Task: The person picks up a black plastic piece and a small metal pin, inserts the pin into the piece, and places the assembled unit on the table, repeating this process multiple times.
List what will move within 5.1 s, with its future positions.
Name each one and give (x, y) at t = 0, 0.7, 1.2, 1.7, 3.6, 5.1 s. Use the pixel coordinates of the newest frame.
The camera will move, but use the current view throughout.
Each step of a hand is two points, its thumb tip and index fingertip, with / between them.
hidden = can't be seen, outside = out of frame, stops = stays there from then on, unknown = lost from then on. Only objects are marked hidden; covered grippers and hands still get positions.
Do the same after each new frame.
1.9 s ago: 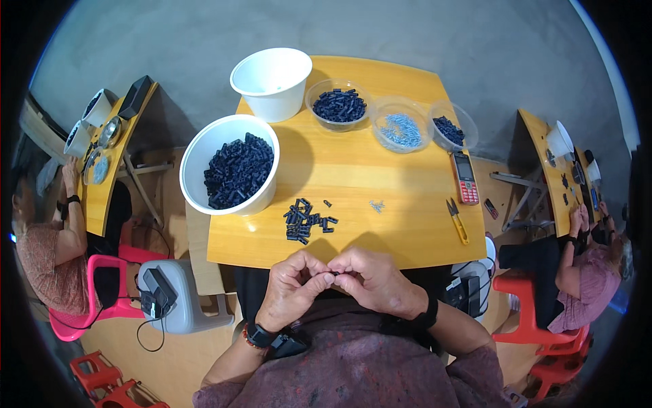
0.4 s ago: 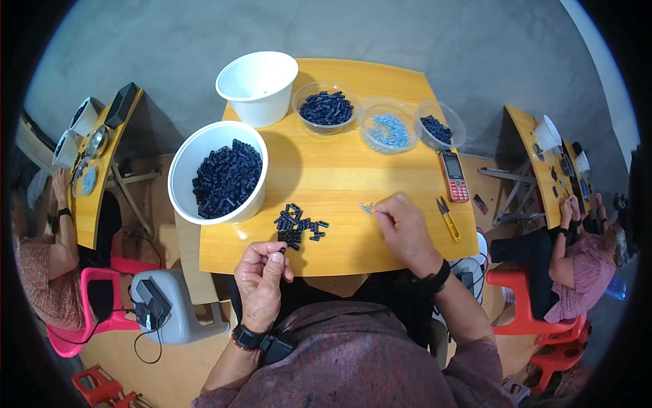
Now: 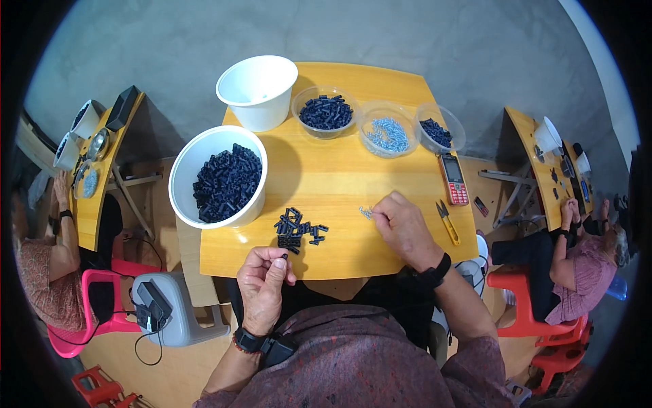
small black plastic piece: (284, 256) (311, 263) (311, 264) (314, 266) (296, 255) (304, 266)
small metal pin: hidden (338, 253) (320, 264) (316, 266) hidden hidden
left hand: (283, 258)/(284, 254) (308, 266)/(308, 262) (309, 268)/(309, 265) (311, 268)/(311, 266) (292, 259)/(294, 253) (299, 266)/(302, 267)
right hand: (379, 215)/(382, 214) (345, 255)/(346, 251) (329, 263)/(329, 256) (325, 264)/(324, 259) (325, 247)/(321, 244) (314, 263)/(306, 259)

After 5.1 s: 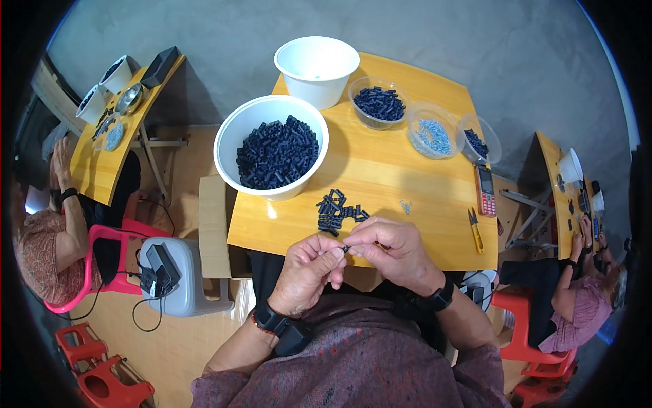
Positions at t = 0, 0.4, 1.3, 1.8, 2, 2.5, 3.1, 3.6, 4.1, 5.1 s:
right hand: (356, 247)/(350, 242) (356, 250)/(346, 249) (348, 267)/(354, 248) (346, 268)/(349, 254) (345, 267)/(348, 252) (348, 263)/(348, 238) (360, 246)/(354, 239) (359, 249)/(354, 242) (356, 253)/(349, 244) (354, 263)/(352, 240)

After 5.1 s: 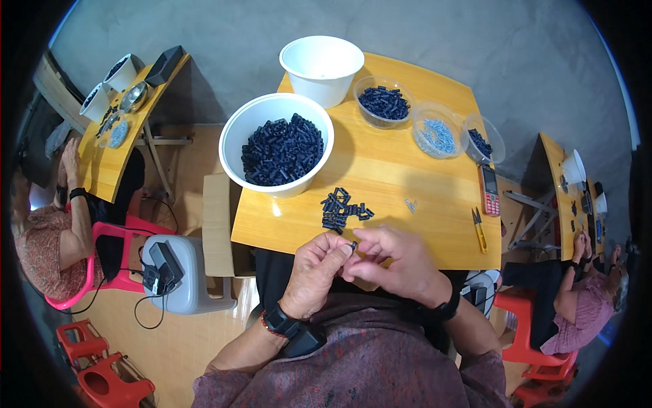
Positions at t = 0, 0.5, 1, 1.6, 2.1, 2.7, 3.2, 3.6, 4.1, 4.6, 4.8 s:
small black plastic piece: (354, 245) (357, 250) (280, 233) (216, 214) hidden hidden hidden hidden hidden hidden hidden
small black plastic piece: (364, 217) (364, 217) (364, 217) (364, 221) (387, 228) (369, 238) (355, 246) stops
small metal pin: hidden hidden hidden hidden hidden hidden hidden (419, 210) (359, 246) (362, 247) (364, 248)
left hand: (347, 247)/(351, 249) (348, 251)/(355, 256) (351, 258)/(355, 261) (216, 216)/(219, 223) (223, 216)/(210, 212) (345, 247)/(342, 244) (350, 251)/(349, 247) (351, 249)/(350, 245) (352, 250)/(350, 247) (356, 258)/(353, 258) (354, 252)/(353, 253)
right hand: (359, 261)/(357, 238) (357, 265)/(361, 246) (355, 273)/(357, 251) (374, 229)/(372, 223) (388, 235)/(387, 231) (390, 245)/(387, 241) (421, 205)/(419, 203) (423, 214)/(425, 213) (367, 247)/(364, 240) (368, 259)/(364, 251) (371, 251)/(369, 244)

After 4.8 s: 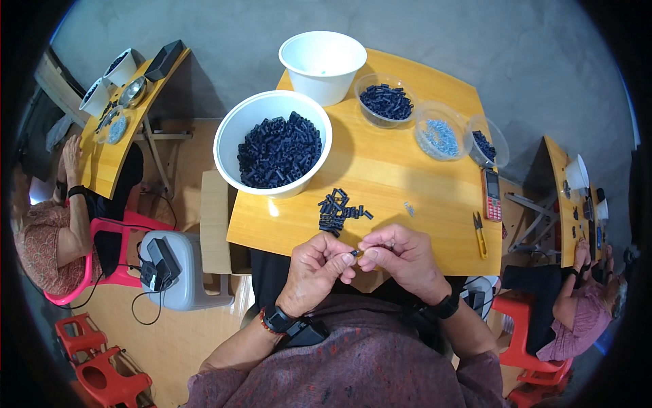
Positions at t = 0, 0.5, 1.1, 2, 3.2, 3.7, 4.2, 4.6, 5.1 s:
small black plastic piece: (354, 253) (350, 255) (328, 234) (326, 231) (342, 244) stops
left hand: (350, 255)/(348, 256) (348, 255)/(346, 255) (325, 237)/(326, 231) (322, 234)/(325, 229) (340, 246)/(341, 241) stops
right hand: (367, 255)/(365, 248) (358, 263)/(359, 260) (366, 229)/(360, 220) (371, 244)/(372, 240) (359, 243)/(355, 237) (357, 240)/(354, 237) (350, 240)/(347, 236) (344, 243)/(342, 238) (348, 250)/(344, 236)

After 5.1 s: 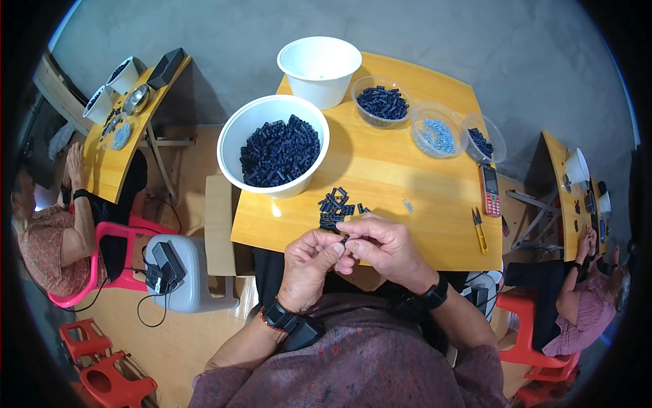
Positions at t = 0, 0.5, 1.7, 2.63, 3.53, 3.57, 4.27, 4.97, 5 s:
small black plastic piece: (343, 240) (346, 245) (214, 206) hidden hidden hidden hidden hidden hidden
small black plastic piece: hidden (368, 212) (368, 212) (363, 245) (341, 242) stops
small metal pin: hidden hidden hidden hidden hidden hidden (416, 192) (385, 220) (383, 222)
left hand: (338, 244)/(341, 243) (338, 243)/(344, 244) (225, 210)/(221, 212) (350, 255)/(345, 244) (340, 243)/(334, 242) (339, 243)/(334, 242) (337, 242)/(335, 241) (339, 246)/(340, 242) (339, 245)/(340, 241)
right hand: (349, 246)/(344, 233) (345, 261)/(348, 237) (377, 221)/(380, 207) (368, 250)/(366, 245) (416, 219)/(416, 217) (416, 219)/(416, 218) (423, 203)/(423, 199) (425, 203)/(424, 202) (419, 208)/(418, 207)

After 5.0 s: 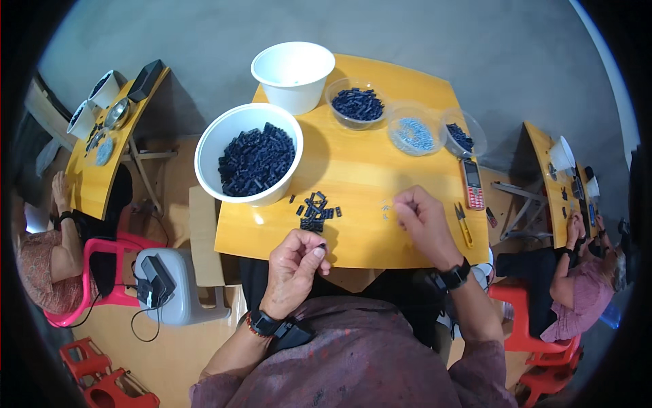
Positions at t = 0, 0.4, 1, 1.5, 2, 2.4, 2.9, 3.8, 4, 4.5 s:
small black plastic piece: (322, 246) (325, 247) (330, 250) (326, 248) (315, 241) (306, 236) (296, 231) (278, 224) stops
small metal pin: (364, 224) (341, 245) (335, 246) (331, 248) hidden hidden hidden hidden hidden hidden
left hand: (322, 250)/(323, 246) (323, 249)/(322, 245) (327, 252)/(327, 252) (322, 250)/(324, 246) (322, 250)/(323, 249) (303, 237)/(303, 237) (294, 232)/(293, 234) (275, 227)/(275, 226) stops
right hand: (401, 208)/(400, 207) (350, 248)/(346, 240) (337, 252)/(333, 245) (340, 253)/(337, 245) (340, 257)/(333, 252) (393, 202)/(392, 193) (383, 203)/(386, 203) (352, 218)/(350, 214) (405, 208)/(404, 203) (421, 249)/(419, 241)

